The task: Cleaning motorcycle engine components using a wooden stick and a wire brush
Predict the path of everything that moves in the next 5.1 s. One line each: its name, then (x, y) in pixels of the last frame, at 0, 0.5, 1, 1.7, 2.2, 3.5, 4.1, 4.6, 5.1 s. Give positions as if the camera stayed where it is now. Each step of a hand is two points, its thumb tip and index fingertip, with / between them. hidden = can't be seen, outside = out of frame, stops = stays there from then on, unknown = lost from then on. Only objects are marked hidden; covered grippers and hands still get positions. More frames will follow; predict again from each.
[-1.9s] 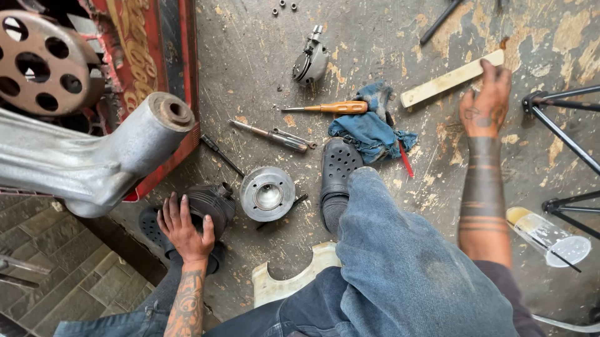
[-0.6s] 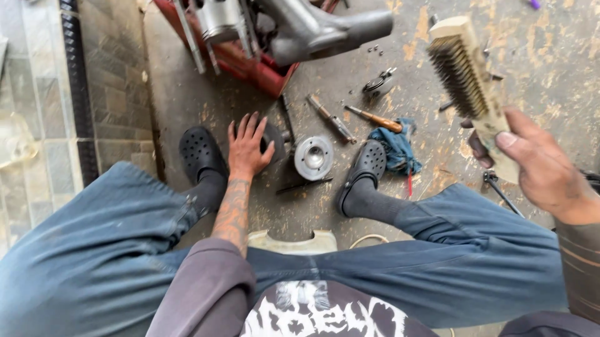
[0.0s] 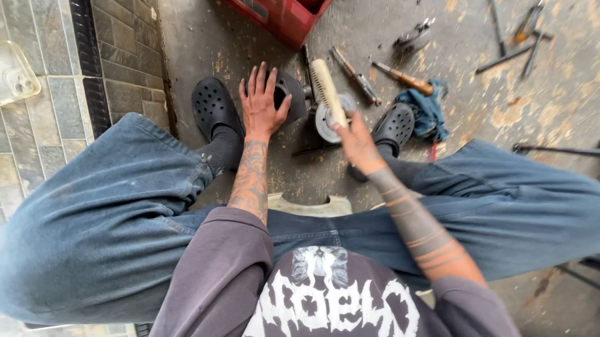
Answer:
wire brush with pale wooden handle: (330, 95) (335, 91) (328, 85) (328, 94) (306, 84) (304, 72) (307, 64) (301, 63) (301, 64)
dark finned engine cylinder barrel: (283, 97) (284, 91) (278, 86) stops
left hand: (290, 95)/(275, 69) (298, 89)/(270, 61) (299, 104)/(268, 62) (292, 80)/(264, 52) (290, 87)/(265, 60) stops
right hand: (331, 125)/(341, 115) (339, 122)/(350, 106) (335, 116)/(344, 94) (333, 130)/(338, 100) (314, 116)/(314, 92) (309, 103)/(309, 80) (314, 86)/(310, 67) (308, 87)/(305, 66) (311, 93)/(307, 70)

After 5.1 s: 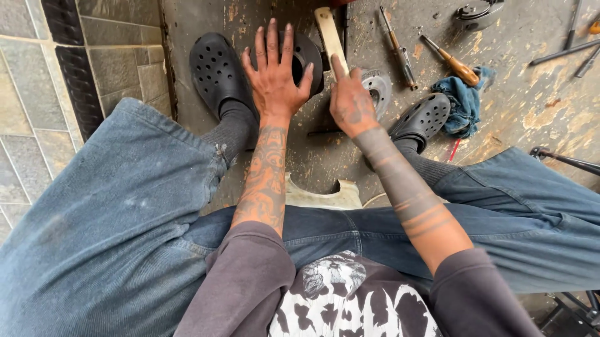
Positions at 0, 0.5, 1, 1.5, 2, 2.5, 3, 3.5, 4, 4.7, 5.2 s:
wire brush with pale wooden handle: (332, 45) (330, 39) (328, 39) (330, 43) (330, 42) (332, 50) (337, 55) (332, 43) (329, 38) (340, 85) (400, 106)
right hand: (335, 83)/(337, 54) (333, 78)/(336, 49) (329, 78)/(333, 49) (331, 82)/(334, 51) (325, 78)/(333, 50) (331, 92)/(337, 63) (339, 93)/(343, 66) (332, 86)/(336, 56) (332, 80)/(334, 49) (343, 129)/(347, 101) (395, 148)/(406, 116)

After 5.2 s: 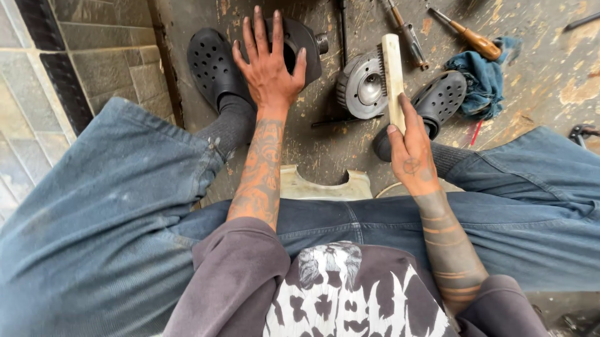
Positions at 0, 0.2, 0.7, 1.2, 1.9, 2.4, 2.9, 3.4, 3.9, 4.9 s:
wire brush with pale wooden handle: (395, 86) (404, 83) (415, 92) (425, 91) (407, 91) (344, 85) (314, 33) (388, 77) (409, 62) (408, 65)
dark finned engine cylinder barrel: (289, 52) (289, 52) (270, 57) (266, 51) (268, 56) (277, 54) (275, 50) (266, 66) stops
left hand: (303, 49)/(277, 14) (310, 52)/(305, 17) (310, 42)/(307, 45) (313, 24)/(308, 19) outside (260, 15)/(244, 15) (263, 14)/(247, 11) (326, 49)/(330, 25) (365, 63)/(381, 19) (352, 70)/(380, 34)
right hand: (393, 131)/(402, 96) (398, 133)/(412, 98) (407, 146)/(422, 108) (414, 146)/(431, 108) (402, 145)/(416, 109) (351, 127)/(354, 95) (323, 65)/(320, 39) (406, 111)/(399, 72) (409, 117)/(420, 76) (402, 118)/(412, 80)

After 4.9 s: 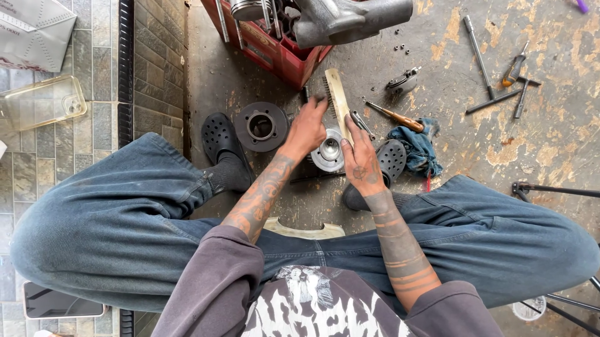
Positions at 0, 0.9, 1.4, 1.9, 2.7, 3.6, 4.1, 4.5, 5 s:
wire brush with pale wooden handle: (339, 107) (307, 132) (292, 116) (292, 107) (300, 124) (304, 132) (309, 135) (305, 130) (297, 116)
dark finned engine cylinder barrel: (262, 126) (267, 125) (275, 123) stops
left hand: (316, 121)/(330, 99) (279, 126)/(262, 105) (284, 131)/(270, 105) stops
right hand: (344, 140)/(345, 116) (316, 157)/(318, 139) (297, 144)/(300, 125) (299, 130)/(300, 114) (308, 153)/(309, 134) (310, 163)/(310, 142) (317, 163)/(318, 145) (310, 160)/(310, 141) (307, 145)/(306, 126)

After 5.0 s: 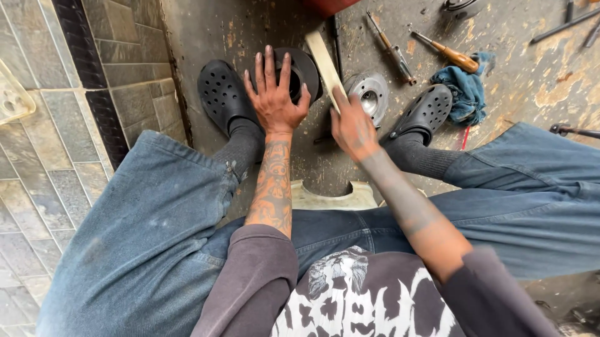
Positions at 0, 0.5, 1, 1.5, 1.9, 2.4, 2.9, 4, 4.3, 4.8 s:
wire brush with pale wooden handle: (324, 69) (329, 63) (323, 54) (324, 57) (323, 62) (321, 48) (319, 50) (334, 72) (323, 49) (333, 70)
left hand: (304, 85)/(288, 53) (310, 95)/(299, 62) (305, 89)/(293, 57) (308, 90)/(295, 58) (305, 88)/(290, 56) stops
right hand: (336, 110)/(337, 86) (335, 106)/(336, 82) (325, 93)/(326, 68) (329, 96)/(331, 72) (332, 100)/(334, 75) (328, 90)/(330, 63) (328, 92)/(330, 66) (345, 112)/(347, 87) (335, 85)/(333, 58) (343, 109)/(341, 82)

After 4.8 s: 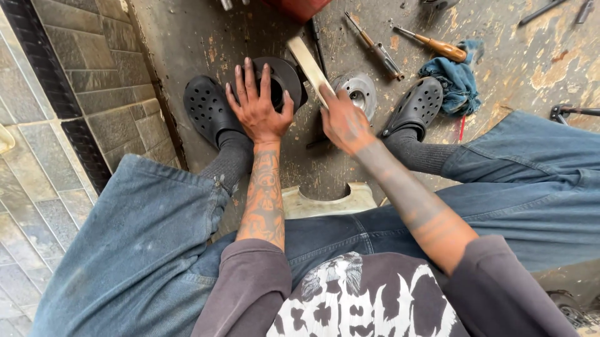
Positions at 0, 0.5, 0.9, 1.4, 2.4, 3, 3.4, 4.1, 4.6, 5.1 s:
wire brush with pale wooden handle: (311, 72) (310, 69) (397, 85) (435, 73) (453, 74) (425, 80) (422, 79) (415, 71) (409, 77) (412, 82)
dark finned engine cylinder barrel: (275, 87) (275, 87) (275, 87) (280, 87) (286, 89) (280, 94) (290, 99) (275, 109) stops
left hand: (286, 92)/(266, 64) (286, 92)/(266, 63) (283, 89)/(263, 61) (287, 91)/(266, 62) (287, 122)/(281, 60) (287, 125)/(286, 65) (306, 123)/(290, 65) (318, 90)/(293, 72) (304, 74)/(284, 78) (285, 60)/(282, 68)
right hand: (327, 109)/(321, 83) (325, 105)/(320, 81) (410, 120)/(410, 97) (438, 118)/(444, 90) (451, 122)/(463, 89) (428, 123)/(436, 91) (426, 122)/(435, 90) (416, 113)/(425, 79) (411, 114)/(416, 84) (416, 117)/(421, 88)

